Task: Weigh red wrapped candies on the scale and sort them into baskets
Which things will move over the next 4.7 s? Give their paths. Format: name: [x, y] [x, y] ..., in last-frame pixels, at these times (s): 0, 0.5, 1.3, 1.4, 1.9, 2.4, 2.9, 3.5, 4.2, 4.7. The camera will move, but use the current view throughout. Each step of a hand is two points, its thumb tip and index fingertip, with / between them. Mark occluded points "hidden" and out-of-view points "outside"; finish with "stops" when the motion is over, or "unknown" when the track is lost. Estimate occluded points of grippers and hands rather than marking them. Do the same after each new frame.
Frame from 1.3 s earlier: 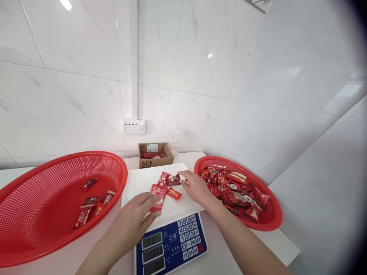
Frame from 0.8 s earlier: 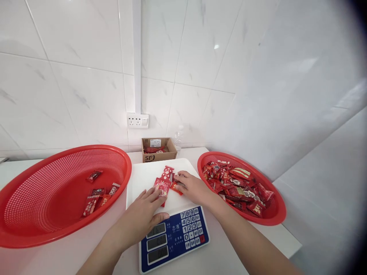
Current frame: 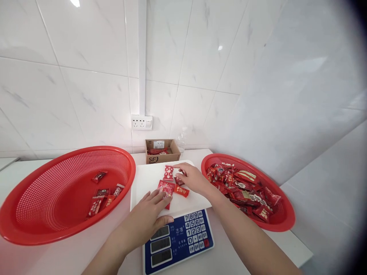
dark red wrapped candy: [179, 181] [179, 181] [179, 181] [179, 181] [183, 177] [182, 177] [184, 178] [182, 179] [185, 181] [186, 184]
dark red candy with white label: hidden [180, 212] [176, 178] [175, 178] [177, 180] [175, 180] [175, 179] [174, 177] [177, 181] [175, 177]
left hand: [172, 218]/[174, 197] [186, 218]/[182, 227] [172, 175]/[168, 183] [173, 177]/[168, 182] [176, 180]/[176, 177] [175, 181]/[174, 176] [171, 179]/[170, 175] [171, 179]/[168, 175] [176, 185]/[176, 176] [175, 185]/[178, 173]
right hand: [178, 174]/[171, 168] [183, 202]/[174, 187] [201, 207]/[192, 198] [195, 202]/[186, 191] [188, 196]/[181, 187] [183, 196]/[178, 185] [186, 195]/[181, 186] [185, 192]/[181, 183] [191, 193]/[186, 184] [184, 188]/[179, 184]

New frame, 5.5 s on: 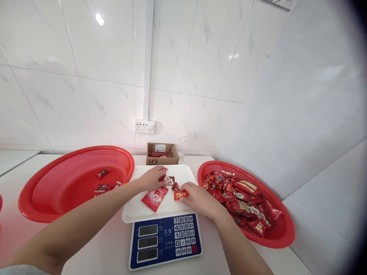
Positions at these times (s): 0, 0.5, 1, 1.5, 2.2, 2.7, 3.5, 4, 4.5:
pink-red square candy packet: [155, 197] [155, 197] [155, 197] [160, 192] [155, 189] [156, 187] [158, 200] stops
orange-red candy with yellow lettering: [181, 195] [191, 195] [227, 196] [215, 193] hidden hidden hidden hidden hidden
dark red wrapped candy: [175, 186] [175, 186] [175, 186] [175, 186] [175, 186] [175, 186] [178, 193] [172, 199] [172, 199]
dark red candy with white label: [169, 180] [169, 181] [169, 181] [169, 181] [169, 183] [171, 185] [174, 185] [168, 189] [173, 185]
left hand: [170, 184]/[167, 180] [155, 188]/[157, 182] [154, 229]/[151, 217] [157, 206]/[164, 198] [148, 198]/[158, 197] [151, 199]/[159, 198] [163, 190]/[167, 187] [166, 193]/[169, 185] [165, 189]/[169, 184]
right hand: [181, 197]/[179, 194] [191, 198]/[189, 193] [231, 201]/[226, 191] [214, 204]/[209, 192] [168, 186]/[162, 182] [163, 179]/[159, 183] [177, 197]/[171, 187] [173, 189]/[166, 185] [173, 191]/[170, 179]

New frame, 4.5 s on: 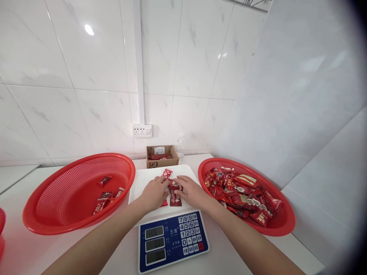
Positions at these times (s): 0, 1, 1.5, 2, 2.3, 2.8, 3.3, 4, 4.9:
pink-red square candy packet: [164, 201] [162, 196] [162, 194] [162, 194] [162, 194] [162, 197] [164, 199] [165, 197] [161, 195]
dark red wrapped candy: [175, 199] [175, 192] [176, 191] [175, 192] [174, 193] [174, 193] [175, 193] [177, 191] [175, 189]
left hand: [167, 190]/[171, 185] [169, 192]/[170, 173] [170, 190]/[170, 177] [165, 180]/[170, 179] [169, 180]/[168, 176] [172, 185]/[174, 176] [176, 190]/[173, 180] [175, 193]/[173, 177] [172, 193]/[171, 175]

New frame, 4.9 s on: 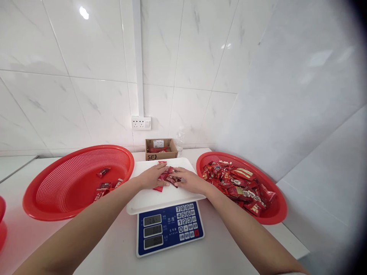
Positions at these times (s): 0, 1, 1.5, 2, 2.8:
pink-red square candy packet: [159, 186] [156, 175] [157, 176] [161, 184] [160, 185]
left hand: [170, 184]/[169, 168] [177, 197]/[178, 182] [175, 202]/[177, 183] [169, 184]/[168, 170] [169, 180]/[168, 169]
right hand: [176, 184]/[168, 175] [184, 184]/[177, 174] [176, 175]/[169, 174] [175, 186]/[168, 178] [175, 185]/[167, 177]

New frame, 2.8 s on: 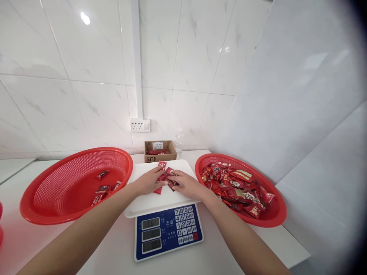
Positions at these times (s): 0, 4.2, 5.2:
right hand: [174, 187]/[166, 179] [216, 202]/[215, 195] [199, 190]/[197, 181]

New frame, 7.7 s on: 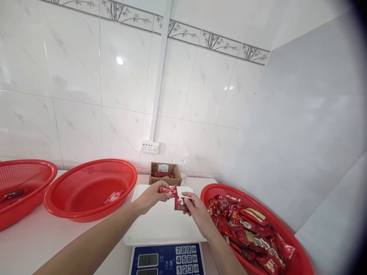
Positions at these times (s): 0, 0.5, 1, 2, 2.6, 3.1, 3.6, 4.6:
red candy with white dots: [168, 190] [173, 204] [165, 206] [171, 203] [173, 201] [184, 201] [172, 210] [171, 211]
dark red candy with white label: [181, 204] [175, 220] [175, 225] [174, 213] [175, 214] [170, 214] [164, 221] [161, 218]
left hand: [172, 193]/[170, 190] [170, 196]/[174, 198] [169, 203]/[166, 211] [173, 210]/[174, 200] [174, 207]/[175, 202] [169, 202]/[167, 193] [172, 204]/[174, 205] [175, 212]/[180, 214]
right hand: [185, 197]/[181, 195] [176, 203]/[179, 214] [176, 207]/[177, 216] [181, 205]/[180, 200] [182, 206]/[182, 211] [192, 203]/[189, 208] [178, 210]/[177, 217] [175, 212]/[174, 223]

